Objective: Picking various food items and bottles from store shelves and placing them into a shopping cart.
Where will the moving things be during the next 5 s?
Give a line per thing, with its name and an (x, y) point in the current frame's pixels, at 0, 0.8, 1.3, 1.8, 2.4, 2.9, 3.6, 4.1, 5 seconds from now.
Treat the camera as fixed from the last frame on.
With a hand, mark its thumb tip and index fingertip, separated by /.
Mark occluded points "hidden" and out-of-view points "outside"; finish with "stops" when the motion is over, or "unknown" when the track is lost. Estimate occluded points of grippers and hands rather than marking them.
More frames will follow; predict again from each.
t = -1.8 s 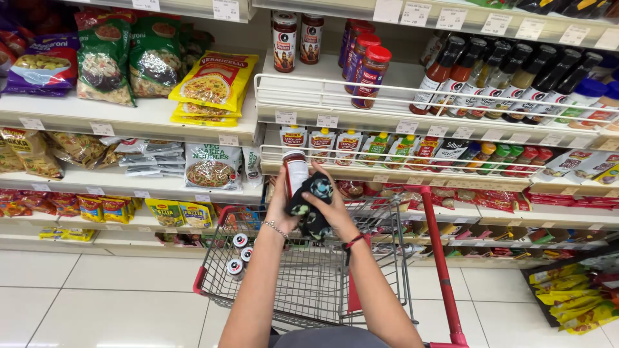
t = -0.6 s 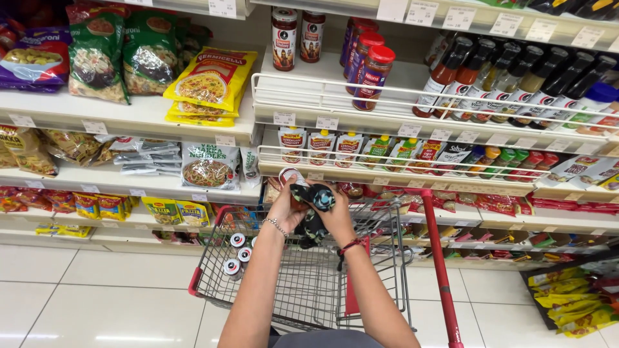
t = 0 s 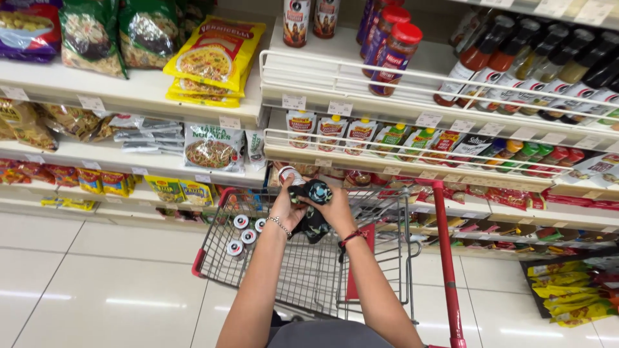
black patterned cloth: (312, 207) (301, 259) (286, 240) stops
red sauce jar with white lid: (292, 183) (284, 216) (310, 128) (334, 19) (324, 24) (323, 21) stops
left hand: (292, 175)/(303, 183) (274, 220)/(281, 213) (302, 142)/(298, 121) (309, 48)/(299, 72) stops
right hand: (301, 198)/(306, 180) (288, 248)/(297, 216) (303, 149)/(319, 125) (322, 44)/(346, 6) (320, 53)/(323, 34) (319, 46)/(348, 12) (321, 43)/(344, 24) (314, 49)/(344, 29) (319, 48)/(340, 32)

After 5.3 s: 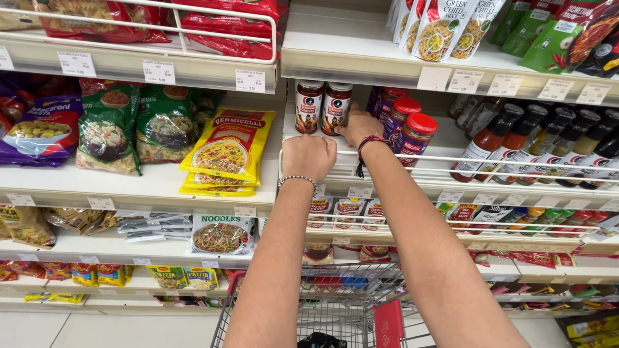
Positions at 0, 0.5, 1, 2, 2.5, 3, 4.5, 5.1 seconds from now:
black patterned cloth: (320, 341) (320, 341) (320, 341) outside outside outside (334, 284) (271, 311)
red sauce jar with white lid: (336, 108) (345, 123) stops
red sauce jar with white lid: (246, 337) (246, 337) (246, 337) (246, 337) (255, 338) outside (316, 308) (270, 318)
left hand: (326, 138)/(317, 156) (326, 137)/(316, 156) (334, 162)/(324, 130) outside outside/(258, 334) outside/(271, 345) (333, 317)/(322, 267) (307, 309)/(293, 287)
right hand: (335, 130)/(352, 115) (348, 127)/(361, 118) (350, 168)/(356, 142) outside outside outside (344, 260)/(340, 256) (286, 297)/(296, 271)

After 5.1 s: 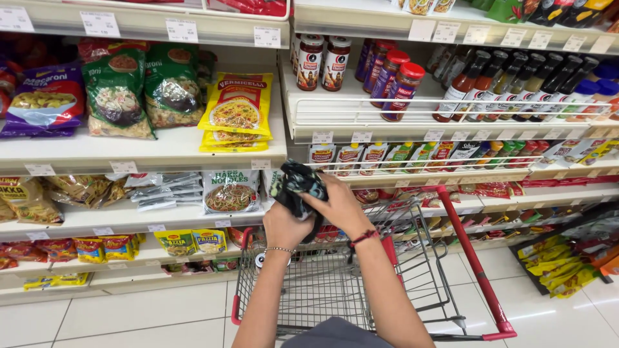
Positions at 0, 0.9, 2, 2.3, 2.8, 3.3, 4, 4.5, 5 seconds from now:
black patterned cloth: (298, 190) (290, 184) (286, 196) (287, 192) (298, 212) (319, 209) (323, 209) (314, 271) (311, 288)
red sauce jar with white lid: (293, 208) (294, 211) (293, 222) (295, 222) (288, 233) (302, 221) (306, 233) (305, 233) (332, 137)
left hand: (315, 213)/(301, 200) (312, 211)/(290, 198) (312, 227)/(291, 223) (315, 229)/(292, 230) (298, 234)/(291, 220) (319, 226)/(303, 222) (296, 216)/(320, 230) (299, 221)/(309, 232) (313, 130)/(311, 134)
right hand: (302, 195)/(306, 177) (294, 198)/(303, 185) (291, 209)/(301, 205) (289, 206)/(304, 199) (301, 207)/(299, 203) (313, 200)/(316, 194) (332, 211)/(325, 205) (317, 257)/(327, 235) (328, 156)/(333, 132)

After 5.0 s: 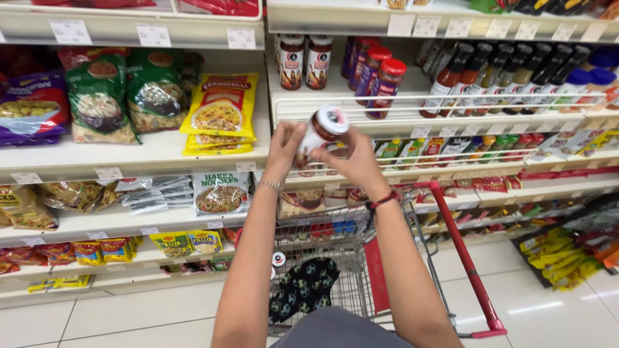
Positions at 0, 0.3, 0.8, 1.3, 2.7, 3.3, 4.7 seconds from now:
black patterned cloth: (304, 287) (304, 287) (304, 287) (304, 287) (304, 287) (304, 287) (318, 239)
red sauce jar with white lid: (321, 133) (321, 76) (300, 77) (297, 73) (299, 83) stops
red sauce jar with white lid: (272, 274) (272, 274) (272, 274) (272, 274) (272, 274) (272, 274) (306, 236)
left hand: (302, 127)/(301, 131) (278, 76)/(280, 76) (282, 92)/(292, 111) (279, 92)/(285, 110) (286, 229)/(282, 208) (285, 287)/(263, 272) (305, 245)/(300, 219)
right hand: (315, 153)/(321, 129) (308, 91)/(328, 61) (292, 86)/(304, 70) (291, 84)/(308, 65) (308, 216)/(303, 198) (302, 303)/(297, 294) (311, 208)/(311, 212)

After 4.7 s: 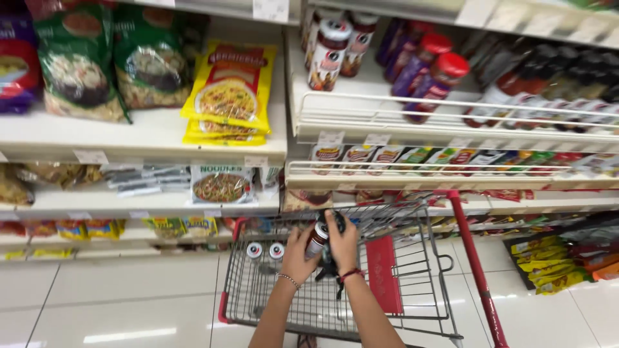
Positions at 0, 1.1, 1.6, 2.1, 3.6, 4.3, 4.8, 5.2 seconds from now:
black patterned cloth: (331, 246) (368, 210) (389, 219) (385, 238) (361, 265) (359, 297) stops
red sauce jar with white lid: (316, 240) (353, 199) (370, 200) (370, 196) (376, 234) (348, 219) (542, 94) (455, 75)
left hand: (316, 252)/(313, 223) (360, 191)/(342, 191) (370, 197)/(364, 204) (346, 190)/(351, 187) (385, 245)/(353, 215) (315, 210)/(326, 203) (429, 79)/(418, 77) (399, 95)/(384, 100)
right hand: (328, 213)/(326, 215) (364, 176)/(370, 162) (388, 182)/(391, 166) (397, 204)/(385, 178) (358, 213)/(345, 216) (364, 206)/(352, 203) (453, 99)/(502, 56) (399, 76)/(435, 49)

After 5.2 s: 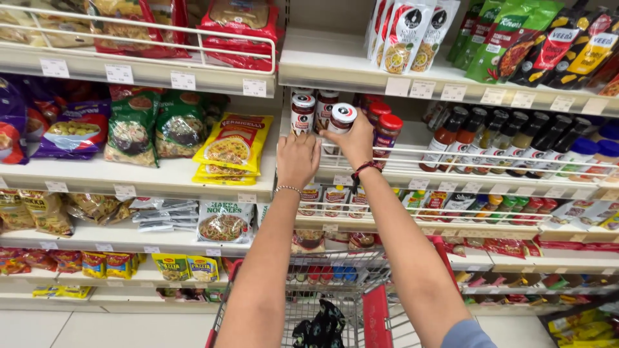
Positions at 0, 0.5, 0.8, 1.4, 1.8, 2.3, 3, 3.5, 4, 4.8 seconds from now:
black patterned cloth: (320, 327) (320, 327) (320, 327) (320, 327) (320, 327) (320, 327) (311, 317) (315, 323) (289, 294) (323, 245)
red sauce jar with white lid: (339, 126) (333, 130) (331, 124) (328, 122) (322, 132) stops
red sauce jar with white lid: (266, 300) (266, 300) (266, 300) (266, 300) (266, 300) (266, 300) (266, 300) (281, 298) (288, 318) (311, 264)
left hand: (319, 142)/(312, 147) (319, 145)/(311, 148) (318, 146)/(310, 149) (318, 146)/(309, 148) (315, 160)/(308, 140) (295, 285)/(289, 261) (278, 307)/(264, 286) (285, 310)/(277, 292) (290, 324)/(289, 306) (326, 277)/(310, 252)
right hand: (321, 131)/(345, 114) (326, 139)/(349, 118) (323, 136)/(348, 114) (318, 135)/(341, 115) (332, 132)/(338, 115) (306, 273)/(305, 255) (301, 347)/(300, 318) (310, 347)/(316, 325) (286, 302)/(296, 293) (324, 232)/(322, 234)

